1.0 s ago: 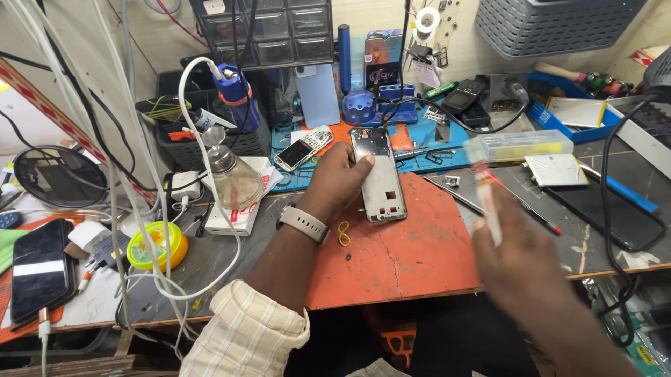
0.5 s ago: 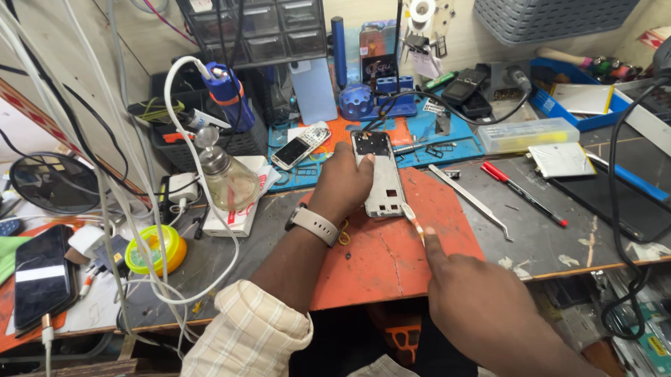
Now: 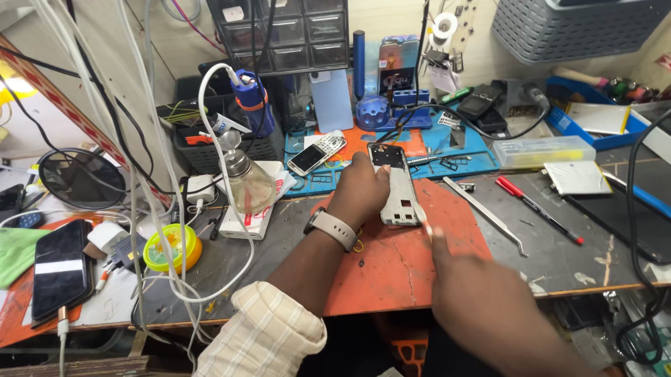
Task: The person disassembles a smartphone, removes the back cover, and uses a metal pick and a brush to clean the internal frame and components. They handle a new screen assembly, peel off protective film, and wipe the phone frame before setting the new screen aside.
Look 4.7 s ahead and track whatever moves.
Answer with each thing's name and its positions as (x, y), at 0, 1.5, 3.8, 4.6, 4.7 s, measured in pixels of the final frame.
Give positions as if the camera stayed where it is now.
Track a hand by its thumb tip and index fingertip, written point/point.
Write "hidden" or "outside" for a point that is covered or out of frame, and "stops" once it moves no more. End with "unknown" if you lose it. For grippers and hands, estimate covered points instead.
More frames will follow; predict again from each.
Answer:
silver and black smartphone frame: (395, 185) (393, 188) hidden (354, 165) (358, 168)
white and orange toothbrush: (429, 232) (428, 241) hidden (387, 239) (414, 225)
left hand: (385, 170)/(365, 170) (383, 171)/(363, 171) (364, 140)/(380, 157) (314, 132)/(364, 133) (313, 131)/(363, 133)
right hand: (449, 283)/(440, 237) (448, 287)/(440, 236) (383, 229)/(383, 194) (408, 286)/(408, 230) (412, 275)/(412, 222)

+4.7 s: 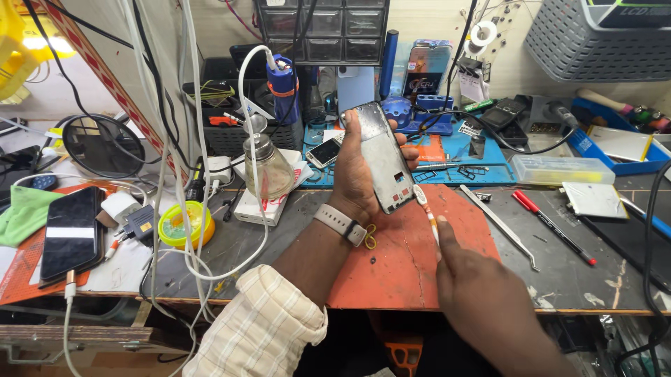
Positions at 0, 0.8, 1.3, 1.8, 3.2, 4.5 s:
silver and black smartphone frame: (381, 157) (384, 160) (394, 159) (408, 167) (374, 163) (390, 181)
white and orange toothbrush: (432, 221) (376, 198) (374, 179) (393, 169) (409, 234) (418, 192)
left hand: (341, 114)/(389, 123) (331, 112)/(400, 129) (337, 115)/(421, 130) (361, 121)/(436, 148) (324, 119)/(383, 135) (347, 125)/(395, 143)
right hand: (425, 271)/(430, 218) (387, 253)/(390, 207) (388, 228)/(388, 186) (400, 214)/(404, 181) (426, 291)/(426, 233) (436, 237)/(433, 193)

